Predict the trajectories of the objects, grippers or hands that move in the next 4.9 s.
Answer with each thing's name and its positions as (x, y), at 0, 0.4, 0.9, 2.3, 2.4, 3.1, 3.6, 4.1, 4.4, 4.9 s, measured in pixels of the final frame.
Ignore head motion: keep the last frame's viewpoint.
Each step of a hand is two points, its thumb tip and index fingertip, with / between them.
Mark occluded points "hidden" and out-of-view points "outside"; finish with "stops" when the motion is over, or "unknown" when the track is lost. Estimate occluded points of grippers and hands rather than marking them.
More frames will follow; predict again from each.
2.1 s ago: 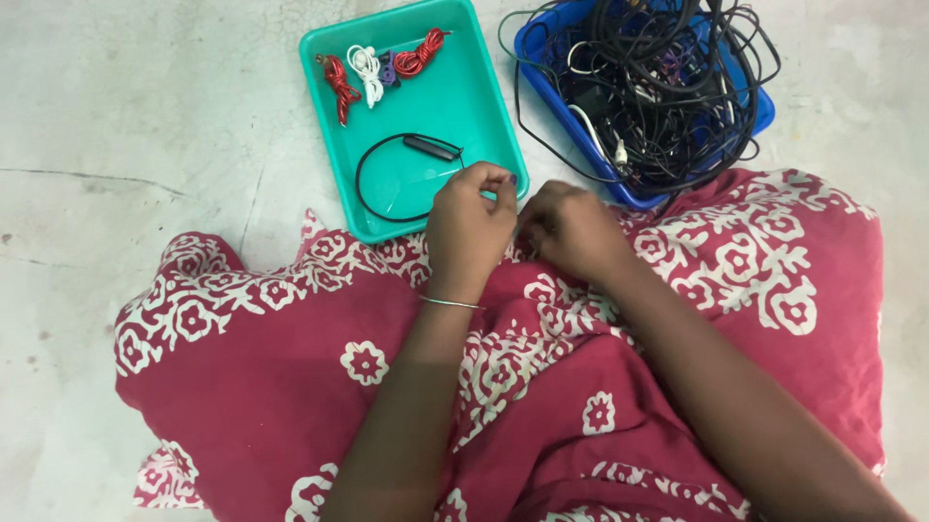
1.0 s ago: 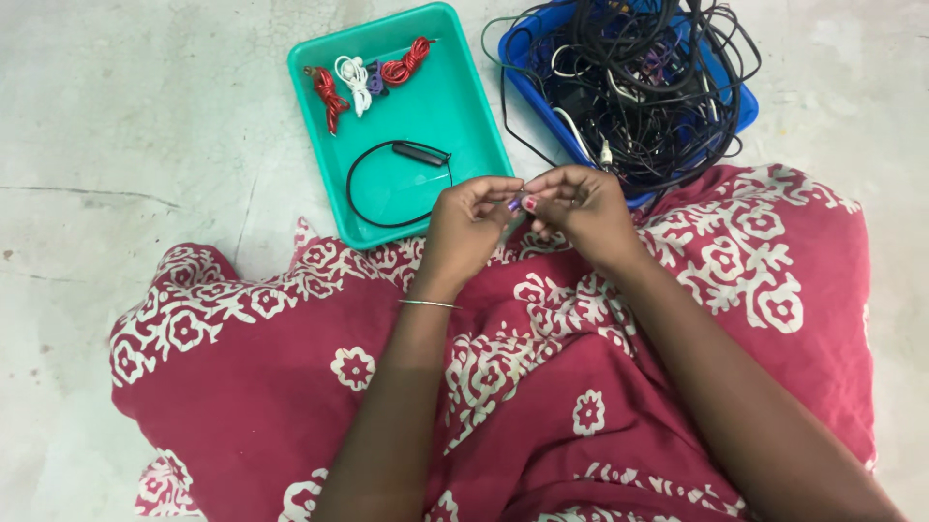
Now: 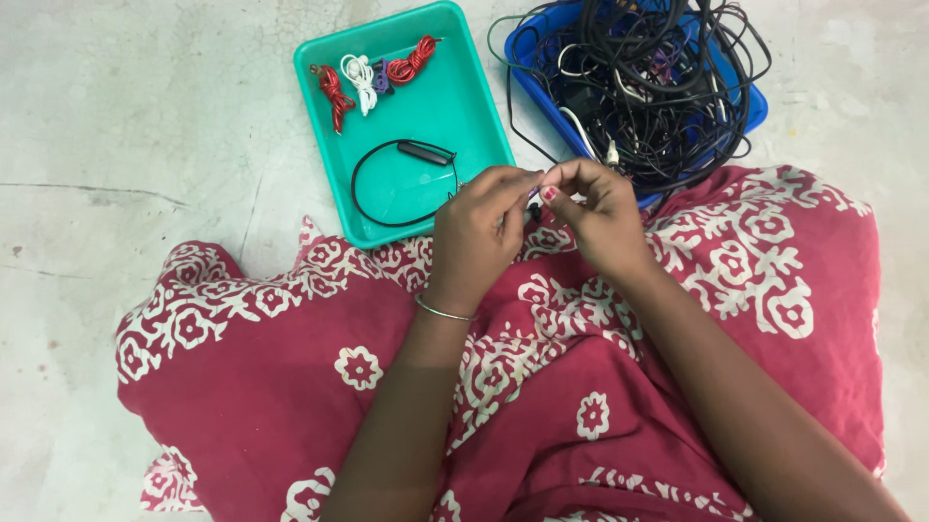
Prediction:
left hand: (523, 191)/(537, 175) (533, 186)/(529, 181) (520, 201)/(538, 182) (532, 183)/(541, 188) (531, 182)/(541, 188) (518, 184)/(536, 197) (509, 172)/(524, 195) (536, 187)/(535, 187) (532, 188)/(533, 181) (530, 180)/(535, 189)
right hand: (542, 192)/(542, 183) (552, 187)/(554, 183) (568, 184)/(559, 189) (549, 190)/(555, 181) (551, 188)/(557, 180) (531, 208)/(530, 183) (533, 213)/(528, 180) (550, 188)/(545, 178) stops

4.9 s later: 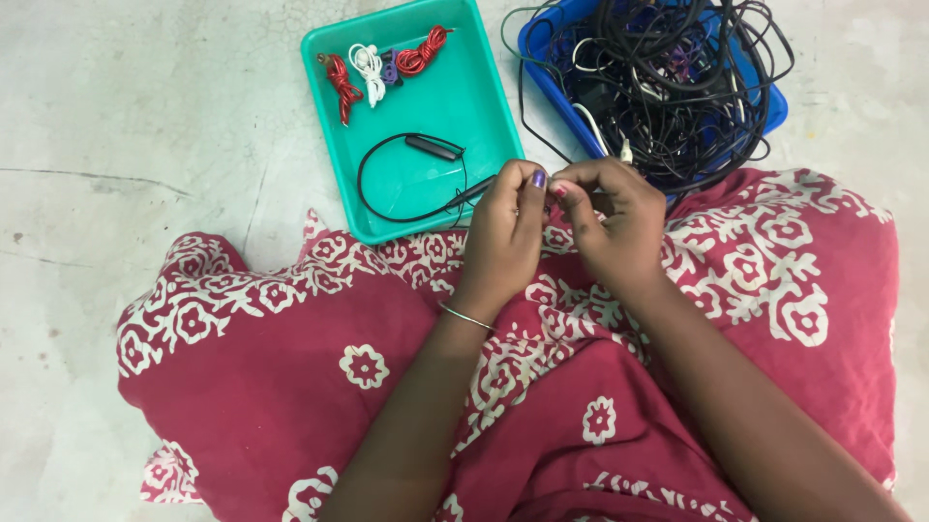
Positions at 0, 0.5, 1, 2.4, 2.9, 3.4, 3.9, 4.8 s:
small grey and red ear tip: (555, 183) (556, 188) hidden (534, 187) (529, 184) (526, 172) (533, 164) (529, 170)
left hand: (542, 176)/(546, 186) (544, 183)/(548, 184) (532, 178)/(528, 180) (529, 188)/(534, 182) (523, 185)/(526, 171) (521, 173)/(526, 162) (526, 164)/(533, 157) (520, 169)/(529, 168)
right hand: (561, 182)/(563, 182) (558, 193)/(560, 178) (556, 193)/(556, 187) (551, 220)/(541, 197) (553, 189)/(549, 178) (569, 173)/(557, 162) (558, 162)/(544, 155) (560, 164)/(550, 154)

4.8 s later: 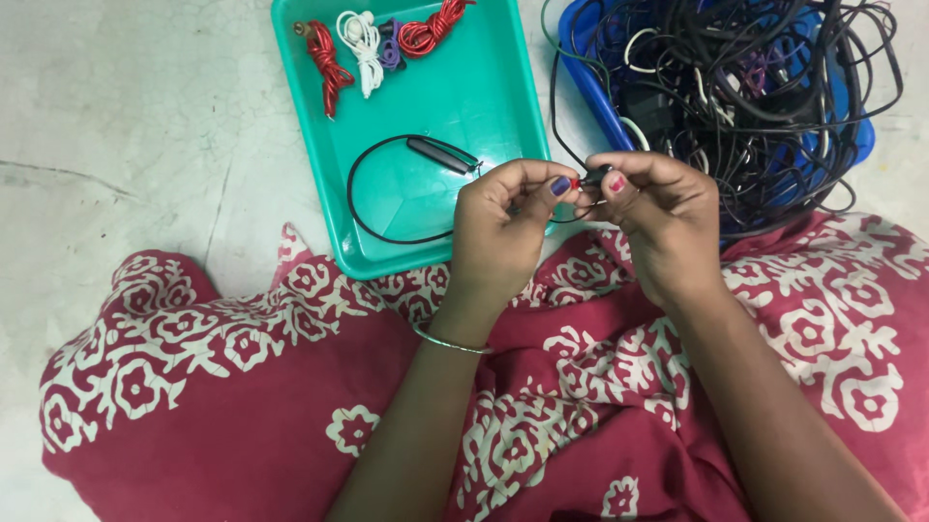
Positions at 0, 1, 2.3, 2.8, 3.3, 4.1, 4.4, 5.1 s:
right hand: (612, 177)/(599, 160) (596, 193)/(590, 178) (600, 194)/(596, 174) (610, 192)/(604, 179) (592, 207)/(596, 190) (614, 188)/(605, 166) (610, 193)/(605, 169) (603, 200)/(609, 169)

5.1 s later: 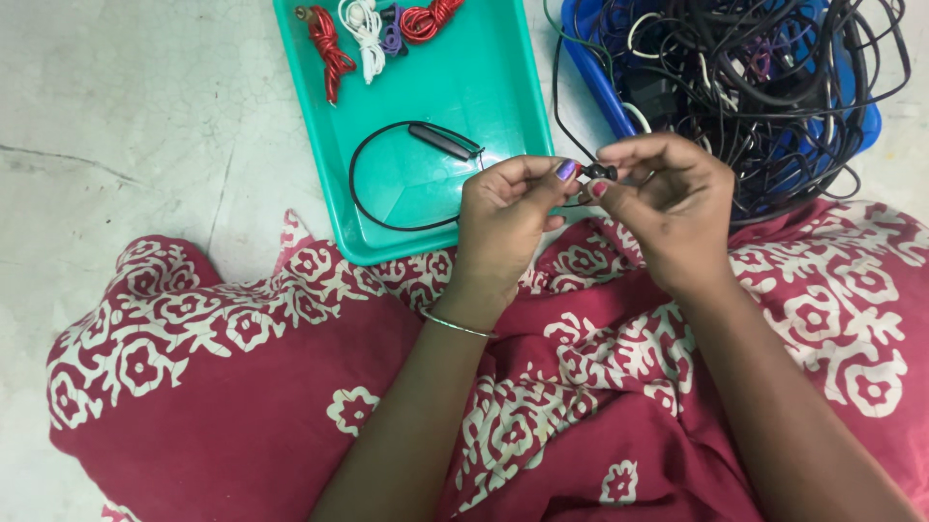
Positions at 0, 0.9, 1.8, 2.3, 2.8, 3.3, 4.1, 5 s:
left hand: (562, 174)/(571, 167) (576, 183)/(584, 177) (565, 176)/(574, 173) (574, 177)/(583, 175) (544, 154)/(568, 152) (559, 165)/(561, 157) (581, 180)/(583, 158) (589, 185)/(593, 161)
right hand: (601, 187)/(607, 156) (612, 189)/(611, 184) (594, 197)/(602, 181) (622, 171)/(610, 177) (623, 160)/(605, 158) (609, 168)/(598, 153) (611, 169)/(602, 158) (617, 170)/(604, 162)

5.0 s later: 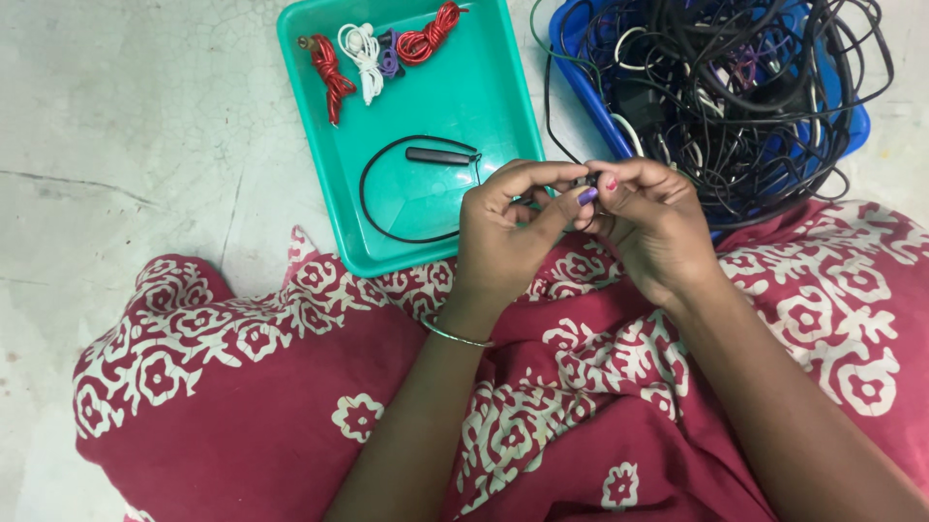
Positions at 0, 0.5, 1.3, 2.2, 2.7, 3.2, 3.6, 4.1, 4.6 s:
left hand: (579, 194)/(582, 171) (579, 195)/(583, 165) (583, 198)/(579, 175) (570, 178)/(577, 171) (570, 193)/(579, 181) (569, 188)/(578, 175) (571, 186)/(570, 159) (588, 189)/(602, 149) (589, 192)/(610, 161)

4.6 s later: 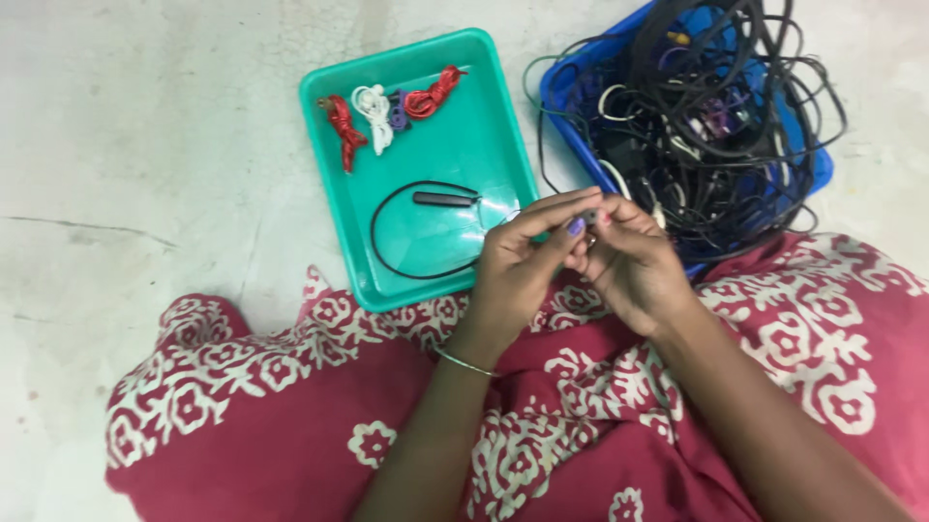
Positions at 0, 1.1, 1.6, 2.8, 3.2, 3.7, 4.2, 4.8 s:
black neckband earphones: (433, 276) (433, 272) (432, 272) (436, 272) (430, 269) (429, 274) (450, 262) (459, 238)
small grey and red ear tip: (588, 218) (564, 201) (578, 219) (568, 210) (567, 215) (569, 208) hidden hidden
left hand: (578, 225)/(595, 198) (555, 210)/(557, 191) (566, 226)/(571, 214) (554, 218)/(557, 196) (552, 220)/(560, 207) (535, 213)/(546, 181) (409, 232)/(385, 201) (406, 191)/(399, 192)
right hand: (595, 200)/(585, 202) (575, 222)/(576, 199) (601, 204)/(584, 206) (592, 218)/(583, 191) (584, 224)/(577, 206) (595, 209)/(580, 200) (575, 235)/(582, 243) (570, 231)/(571, 230)

